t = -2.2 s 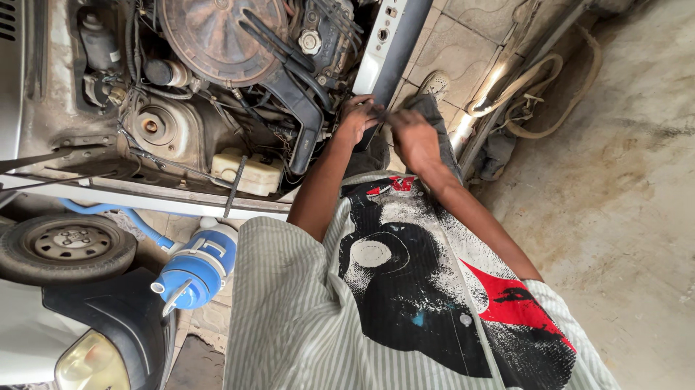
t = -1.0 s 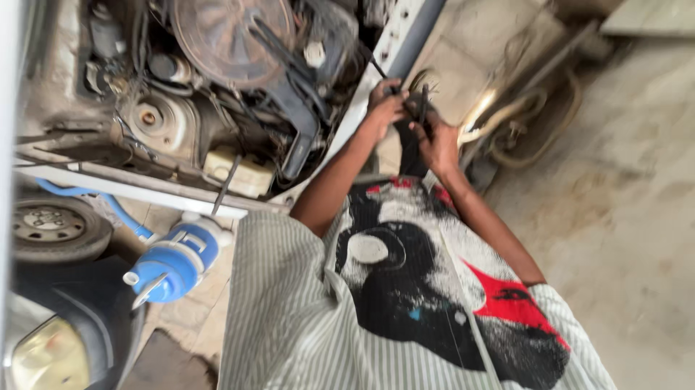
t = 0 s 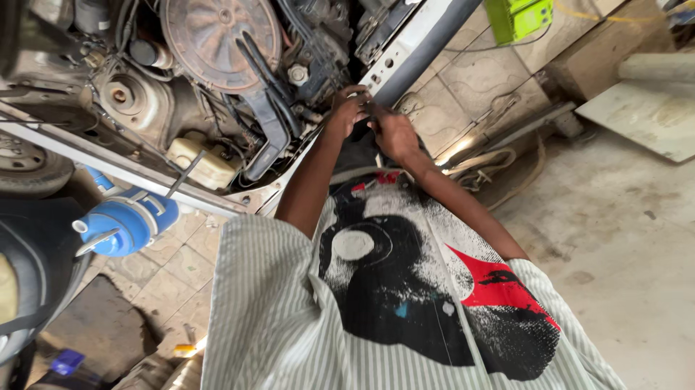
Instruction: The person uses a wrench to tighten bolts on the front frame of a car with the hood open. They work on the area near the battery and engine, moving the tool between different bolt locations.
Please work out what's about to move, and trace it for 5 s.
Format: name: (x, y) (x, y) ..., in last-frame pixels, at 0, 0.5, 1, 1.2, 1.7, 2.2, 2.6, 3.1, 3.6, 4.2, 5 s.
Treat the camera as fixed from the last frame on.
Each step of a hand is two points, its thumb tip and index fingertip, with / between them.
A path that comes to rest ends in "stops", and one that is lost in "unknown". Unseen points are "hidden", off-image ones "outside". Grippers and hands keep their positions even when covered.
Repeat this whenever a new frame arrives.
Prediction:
right hand: (374, 122)/(368, 107) (379, 124)/(385, 94) (380, 135)/(376, 115) (381, 118)/(398, 107) (382, 117)/(398, 105) (380, 121)/(403, 104) (391, 132)/(393, 105) (381, 127)/(383, 102) (379, 127)/(371, 109) (378, 125)/(386, 110) (382, 130)/(381, 109)

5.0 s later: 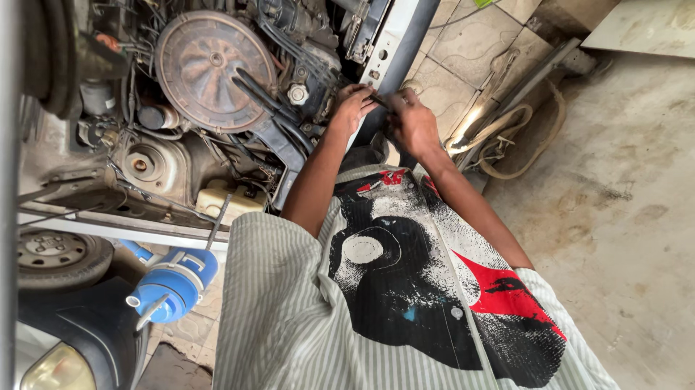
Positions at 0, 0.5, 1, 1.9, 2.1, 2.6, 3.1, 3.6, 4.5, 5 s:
black T-handle socket wrench: (383, 103) (389, 130) (366, 108) (358, 100) (362, 103) (356, 98) (359, 102) (355, 101) (361, 103) (359, 108)
left hand: (373, 87)/(372, 85) (371, 108)/(368, 106) (343, 95)/(342, 90) (339, 86)/(342, 81) (339, 85)/(341, 79) (342, 78)/(346, 74) (343, 84)/(345, 83) stops
right hand: (396, 121)/(389, 100) (386, 135)/(399, 116) (358, 121)/(361, 106) (369, 115)/(356, 86) (358, 112)/(363, 93) (366, 95)/(376, 101) (368, 111)/(371, 100) (373, 122)/(358, 104) (359, 119)/(363, 95) (350, 122)/(366, 99)

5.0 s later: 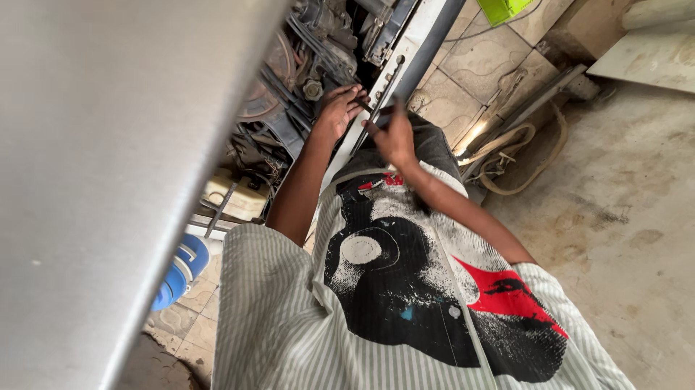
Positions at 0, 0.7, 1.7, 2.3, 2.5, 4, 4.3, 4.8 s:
black T-handle socket wrench: (372, 110) (373, 123) (380, 157) (354, 144) (345, 143) (351, 124) (358, 123) (348, 123)
left hand: (355, 88)/(361, 85) (364, 101)/(365, 98) (371, 144)/(374, 145) (351, 136)/(357, 130) (340, 132)/(343, 127) (342, 113)/(343, 106) (345, 105)/(346, 99) (336, 103)/(339, 99)
right hand: (364, 123)/(381, 102) (383, 135)/(383, 123) (395, 176)/(391, 166) (367, 175)/(369, 163) (353, 169)/(355, 160) (346, 144)/(350, 140) (350, 132)/(353, 127) (352, 132)/(370, 124)

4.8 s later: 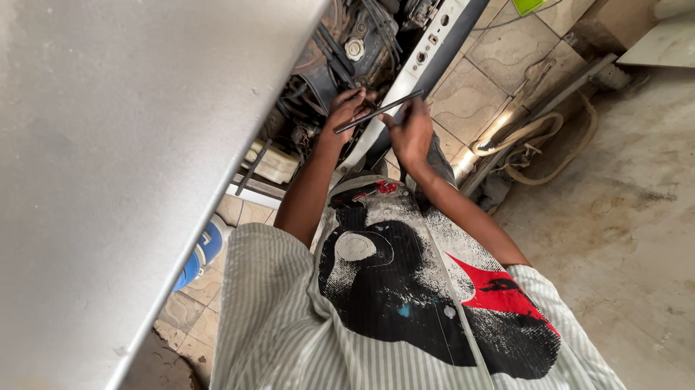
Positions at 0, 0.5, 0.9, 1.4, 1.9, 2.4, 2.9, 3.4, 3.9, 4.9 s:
left hand: (363, 91)/(366, 88) (366, 94)/(371, 95) (369, 90)/(371, 92) (367, 87)/(372, 89) (369, 90)/(374, 92) (370, 90)/(375, 90) (369, 87)/(375, 89) (373, 86)/(378, 90) (365, 88)/(370, 94) (374, 93)/(377, 102)
right hand: (383, 117)/(402, 109) (387, 118)/(377, 93) (377, 113)/(389, 111) (386, 118)/(394, 94) (387, 125)/(374, 114) (388, 115)/(383, 96) (384, 101)/(392, 108) (385, 116)/(393, 99) (377, 117)/(371, 98) (392, 108)/(393, 120)

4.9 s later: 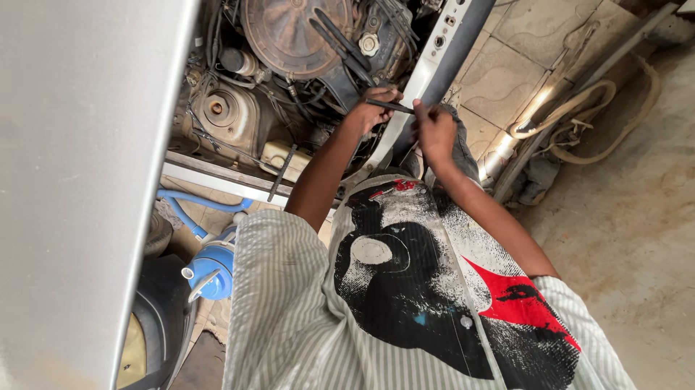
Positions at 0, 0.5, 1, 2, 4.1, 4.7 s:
black T-handle socket wrench: (395, 106) (388, 101) (390, 98) (388, 122) (361, 171) (417, 150)
left hand: (397, 89)/(401, 98) (388, 87)/(393, 94) (387, 89)/(394, 92) (378, 99)/(380, 111) (370, 142)/(365, 160) (419, 123)/(416, 143)
right hand: (415, 102)/(417, 115) (400, 120)/(393, 105) (396, 116)/(389, 101) (391, 132)/(399, 105) outside outside

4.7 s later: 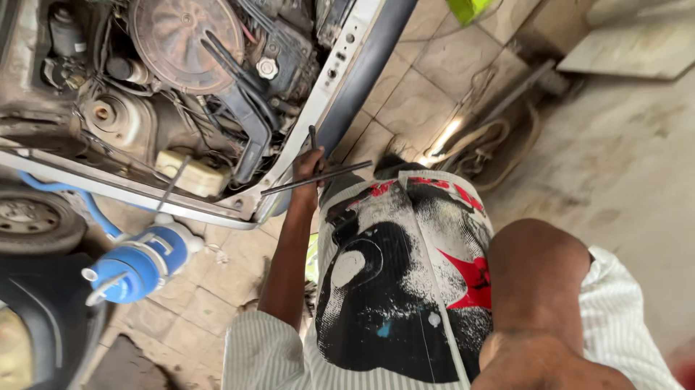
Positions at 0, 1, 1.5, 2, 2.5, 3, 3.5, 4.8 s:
black T-handle socket wrench: (317, 172) (377, 110) (417, 21) (463, 10) (469, 41) outside outside outside
left hand: (319, 147)/(316, 165) (380, 80)/(381, 101) (433, 13)/(432, 25) outside/(461, 14) (459, 20)/(477, 25) (470, 16)/(465, 15) (481, 13)/(474, 14) (487, 14)/(477, 16)
right hand: outside (560, 27)/outside (468, 22)/outside outside (500, 30)/(506, 29) outside outside outside

